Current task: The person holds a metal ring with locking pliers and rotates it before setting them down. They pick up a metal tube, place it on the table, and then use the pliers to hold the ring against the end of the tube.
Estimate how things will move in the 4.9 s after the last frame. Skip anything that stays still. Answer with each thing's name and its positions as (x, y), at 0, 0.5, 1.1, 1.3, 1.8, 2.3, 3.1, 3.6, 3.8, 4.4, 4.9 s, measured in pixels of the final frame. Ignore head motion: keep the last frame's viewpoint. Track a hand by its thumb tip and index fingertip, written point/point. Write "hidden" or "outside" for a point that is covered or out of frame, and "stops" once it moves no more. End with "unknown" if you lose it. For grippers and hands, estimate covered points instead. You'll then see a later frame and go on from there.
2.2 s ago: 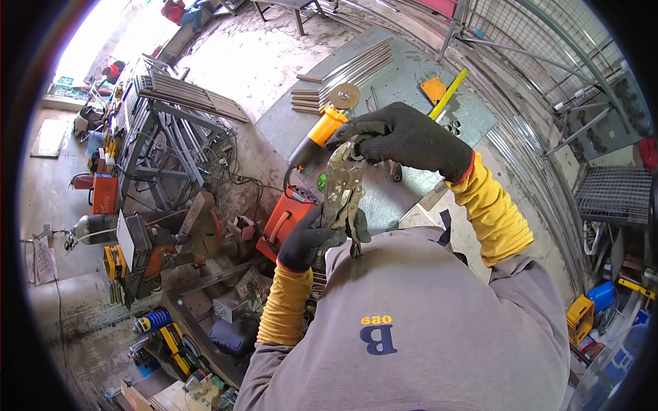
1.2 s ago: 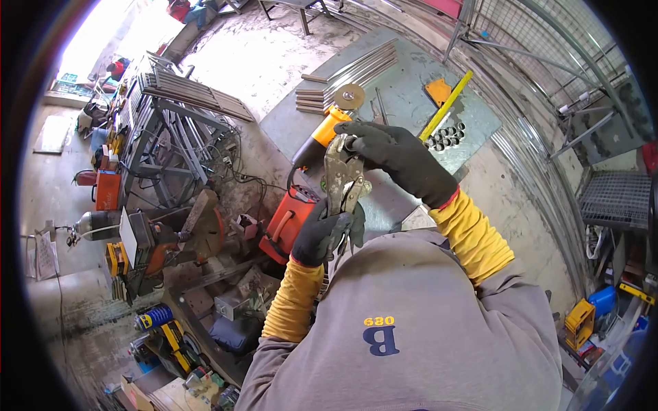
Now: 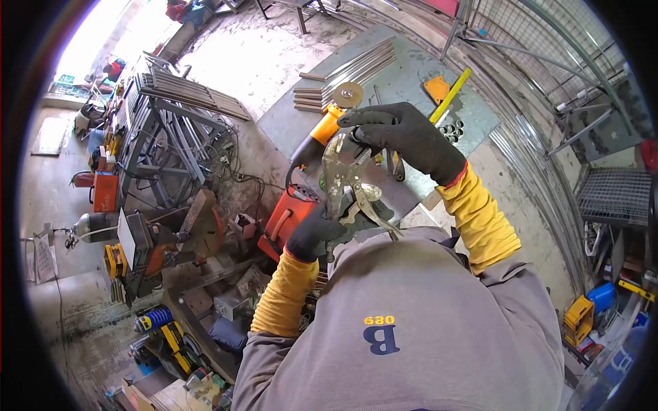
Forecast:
metal locking pliers: (342, 182) (341, 183) (345, 183) (345, 181) (345, 181) (342, 180) (346, 180) (349, 180) (352, 182) (362, 184) (364, 179)
small metal ring: (358, 136) (352, 144) (357, 143) (357, 142) (357, 141) (351, 138) (350, 139) (358, 140) (363, 143) (377, 147) (379, 142)
left hand: (349, 227)/(371, 195) (350, 226)/(366, 194) (354, 221)/(367, 200) (356, 218)/(367, 200) (355, 215)/(364, 205) (344, 213)/(355, 207) unknown
right hand: (362, 133)/(344, 122) (358, 144)/(339, 129) (365, 139)/(345, 126) (364, 140)/(346, 127) (365, 135)/(346, 130) (374, 117)/(344, 120) (379, 124)/(344, 119) (369, 142)/(352, 124) (376, 132)/(352, 129) (378, 131)/(368, 144) (383, 127)/(371, 132)

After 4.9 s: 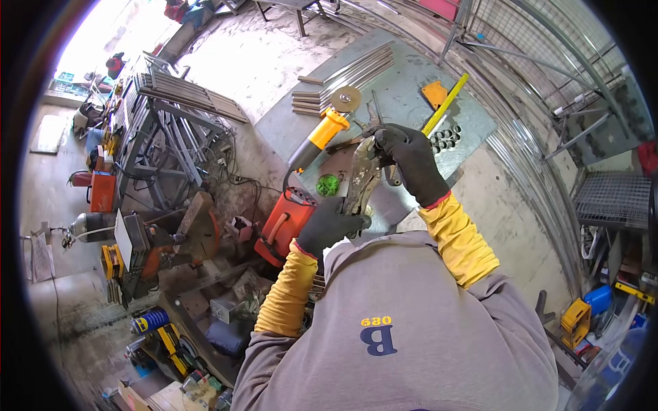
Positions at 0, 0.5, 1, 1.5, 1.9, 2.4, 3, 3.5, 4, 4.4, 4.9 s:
metal locking pliers: (362, 183) (365, 187) (366, 184) (363, 184) (364, 184) (359, 182) (358, 180) (365, 181) (352, 182) stops
small metal ring: (377, 147) (376, 149) (374, 144) (373, 145) (373, 145) (365, 142) (373, 142) (370, 145) (359, 144) stops
left hand: (366, 219)/(359, 222) (368, 223)/(378, 210) (369, 218)/(380, 203) (358, 206)/(368, 203) (367, 207)/(374, 217) (368, 203)/(375, 210) (366, 210)/(362, 211) (383, 213)/(381, 203) (360, 218)/(370, 185) (346, 225)/(366, 190) (358, 219)/(369, 199)
right hand: (381, 132)/(369, 136) (379, 137)/(369, 141) (380, 133)/(367, 136) (384, 131)/(364, 135) (383, 127)/(363, 136) (378, 134)/(358, 129) (381, 136)/(363, 130) (376, 140)/(362, 133) (367, 141)/(353, 130) (373, 137)/(360, 109) (371, 140)/(354, 124)

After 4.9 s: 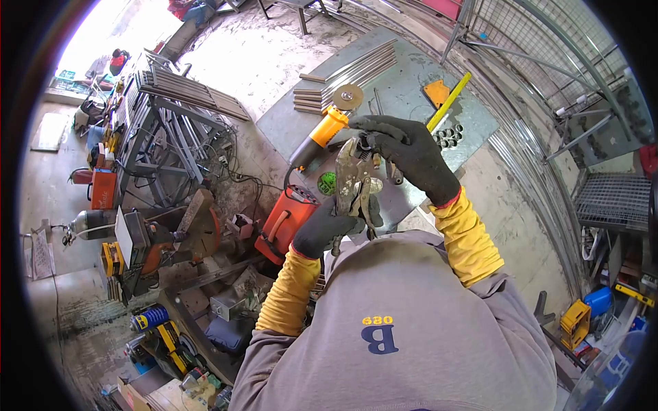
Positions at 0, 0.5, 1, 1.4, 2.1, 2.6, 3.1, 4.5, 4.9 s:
small metal ring: (365, 143) (362, 144) (357, 145) (357, 141) (358, 147) (362, 146) (352, 149) (360, 153) (368, 145)
left hand: (359, 218)/(370, 198) (363, 217)/(371, 199) (361, 216)/(371, 206) (360, 212)/(368, 199) (370, 212)/(368, 208) (368, 212)/(367, 205) (351, 220)/(358, 197) (359, 208)/(361, 199) (371, 209)/(365, 204)
right hand: (372, 138)/(355, 122) (370, 139)/(356, 127) (366, 140)/(353, 130) (384, 125)/(356, 117) (367, 143)/(355, 128) (372, 143)/(358, 127) (363, 150)/(347, 131) (365, 151)/(351, 139) (375, 140)/(360, 127)

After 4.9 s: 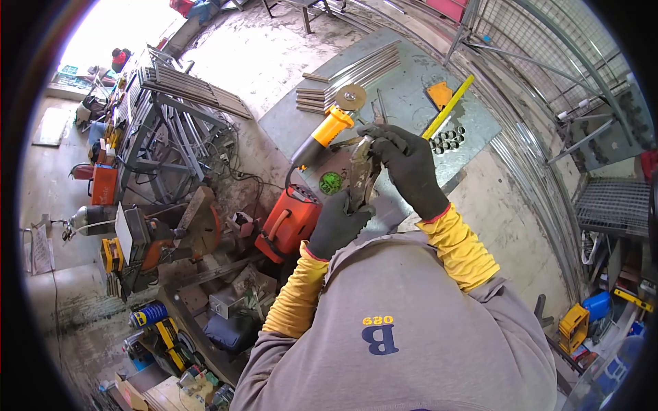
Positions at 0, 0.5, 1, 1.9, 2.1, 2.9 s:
metal locking pliers: (360, 180) (345, 184) (277, 199) (293, 189) (299, 192) (312, 198)
small metal ring: (371, 146) (384, 129) (383, 121) (389, 116) (396, 118) (403, 123)
left hand: (372, 210)/(366, 205) (352, 207)/(353, 208) (291, 229)/(292, 223) (292, 236)/(302, 220) (297, 230)/(305, 234) (332, 237)/(325, 235)
right hand: (378, 141)/(363, 128) (406, 120)/(388, 114) (415, 109)/(383, 108) (412, 122)/(393, 107) (416, 124)/(401, 108) (418, 130)/(410, 113)

